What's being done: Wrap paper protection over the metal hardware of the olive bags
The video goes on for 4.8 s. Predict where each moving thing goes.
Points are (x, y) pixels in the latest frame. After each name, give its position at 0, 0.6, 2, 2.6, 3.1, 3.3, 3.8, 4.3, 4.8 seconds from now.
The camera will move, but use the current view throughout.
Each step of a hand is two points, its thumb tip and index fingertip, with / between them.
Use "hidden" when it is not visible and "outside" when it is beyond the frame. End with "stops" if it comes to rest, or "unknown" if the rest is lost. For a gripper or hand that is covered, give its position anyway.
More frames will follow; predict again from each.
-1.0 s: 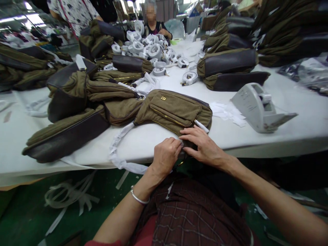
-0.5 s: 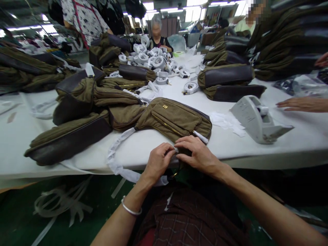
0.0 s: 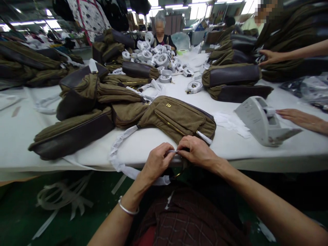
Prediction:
olive shoulder bag with gold logo: (178, 120) (178, 121) (181, 124) (177, 121) (177, 120) (177, 120) (181, 126) stops
small white paper piece: (174, 152) (173, 151) (184, 158) (183, 157) (183, 156) (184, 156) (188, 159) (179, 165) (180, 166)
strip of clear tape: hidden hidden hidden hidden (295, 129) (295, 137) (200, 173) (183, 166) (182, 166)
left hand: (173, 153)/(174, 153) (172, 154)/(174, 153) (186, 159)/(181, 165) (185, 157)/(178, 164) (185, 158)/(178, 165) (185, 157)/(178, 164) (189, 161)/(183, 165) (179, 167)/(178, 171) (181, 169)/(179, 173)
right hand: (179, 151)/(178, 152) (179, 150)/(179, 152) (203, 160)/(199, 159) (295, 122)/(288, 129) (300, 128)/(301, 131) (295, 138)/(297, 142) (212, 171)/(210, 172) (188, 169)/(185, 169) (185, 168)/(184, 173)

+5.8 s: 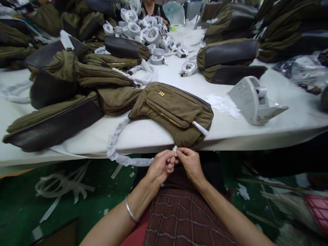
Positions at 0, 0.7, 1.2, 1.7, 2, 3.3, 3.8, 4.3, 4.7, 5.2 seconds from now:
olive shoulder bag with gold logo: (173, 110) (174, 110) (174, 110) (173, 110) (174, 110) (167, 118) (226, 17) (251, 24) stops
small white paper piece: (174, 150) (175, 148) (172, 149) (172, 147) (174, 147) (162, 152) hidden hidden hidden hidden
left hand: (176, 153)/(173, 156) (175, 150)/(171, 157) (170, 152)/(171, 156) (175, 151)/(170, 153) (173, 149)/(171, 152) (161, 154)/(161, 157) unknown
right hand: (174, 150)/(173, 152) (176, 149)/(172, 152) (179, 149)/(174, 148) (182, 154)/(173, 148) (186, 158)/(176, 154) (184, 101)/(184, 102) outside (191, 86)/(189, 87) (179, 105)/(176, 106) (179, 105)/(176, 106)

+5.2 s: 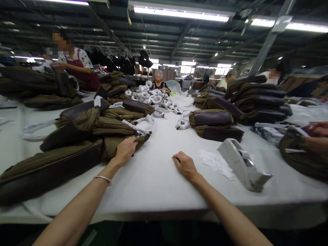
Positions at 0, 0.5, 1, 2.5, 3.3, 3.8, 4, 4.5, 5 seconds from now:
olive shoulder bag with gold logo: (120, 146) (113, 126) (130, 117) (176, 175) (171, 184) (181, 178) stops
small white paper piece: hidden hidden hidden hidden hidden (208, 160) (210, 157) (196, 205) (167, 216)
left hand: (135, 141)/(135, 143) (113, 105)/(111, 109) (100, 81)/(112, 84) (176, 208)/(167, 202) (178, 231)/outside (183, 219)/(180, 232) (181, 218)/(178, 232) (187, 219)/(183, 203) (168, 215)/(166, 221)
right hand: (175, 158)/(173, 159) (175, 158)/(173, 159) (174, 158)/(173, 159) (195, 165)/(199, 152) (189, 160)/(185, 157) (210, 164)/(209, 166) (214, 161)/(212, 162) (203, 205)/(202, 208) (190, 212)/(183, 207)

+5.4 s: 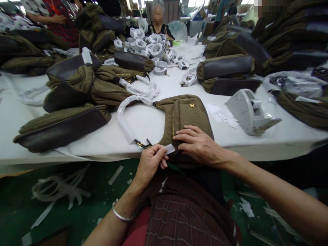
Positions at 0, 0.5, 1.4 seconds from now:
small white paper piece: (169, 149) (168, 154) (179, 149)
left hand: (168, 148)/(167, 155) (166, 155)/(167, 160) (180, 149)/(181, 150)
right hand: (183, 150)/(180, 151) (181, 149)/(178, 148) (187, 154)/(179, 142)

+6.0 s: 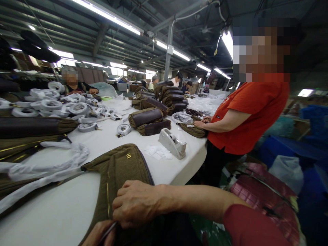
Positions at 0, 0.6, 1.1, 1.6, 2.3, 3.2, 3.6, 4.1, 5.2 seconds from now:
olive shoulder bag with gold logo: (122, 181) (121, 182) (122, 181) (122, 186) (121, 190) (126, 188) (127, 188) (127, 186) (123, 189)
small white paper piece: (109, 231) (106, 230) (105, 226) (109, 240) (119, 232) (121, 225) (121, 225) (119, 224) outside
strip of clear tape: hidden hidden hidden hidden hidden hidden (182, 143) (188, 150) (125, 239)
right hand: (118, 224)/(124, 217) (117, 222)/(123, 216) (115, 222)/(122, 216) (118, 230)/(120, 227) (127, 223)/(124, 228) (181, 141)/(183, 144) (184, 141)/(185, 142) (189, 150)/(191, 151) (123, 240)/(133, 244)

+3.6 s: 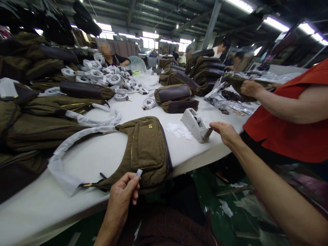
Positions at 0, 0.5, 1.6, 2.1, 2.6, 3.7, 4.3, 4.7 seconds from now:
olive shoulder bag with gold logo: (146, 150) (146, 149) (143, 149) (142, 151) (141, 151) (138, 154) stops
small white paper piece: (139, 174) (138, 172) (138, 187) (138, 191) (140, 193) (126, 201) (129, 191) (126, 194)
strip of clear tape: (208, 126) (212, 134) (141, 183) (141, 187) hidden hidden hidden hidden
left hand: (141, 175)/(139, 181) (139, 174)/(138, 180) (141, 188)/(141, 196) (140, 190)/(141, 197) (141, 193)/(143, 197) (130, 197)/(134, 201) (130, 194)/(130, 200) (128, 195)/(128, 200)
right hand: (210, 124)/(212, 125) (213, 135)/(216, 136) (139, 184)/(146, 188) (139, 191)/(144, 190) (140, 186)/(146, 191) (133, 193)/(131, 194) (143, 194)/(133, 197) (131, 191)/(125, 194)

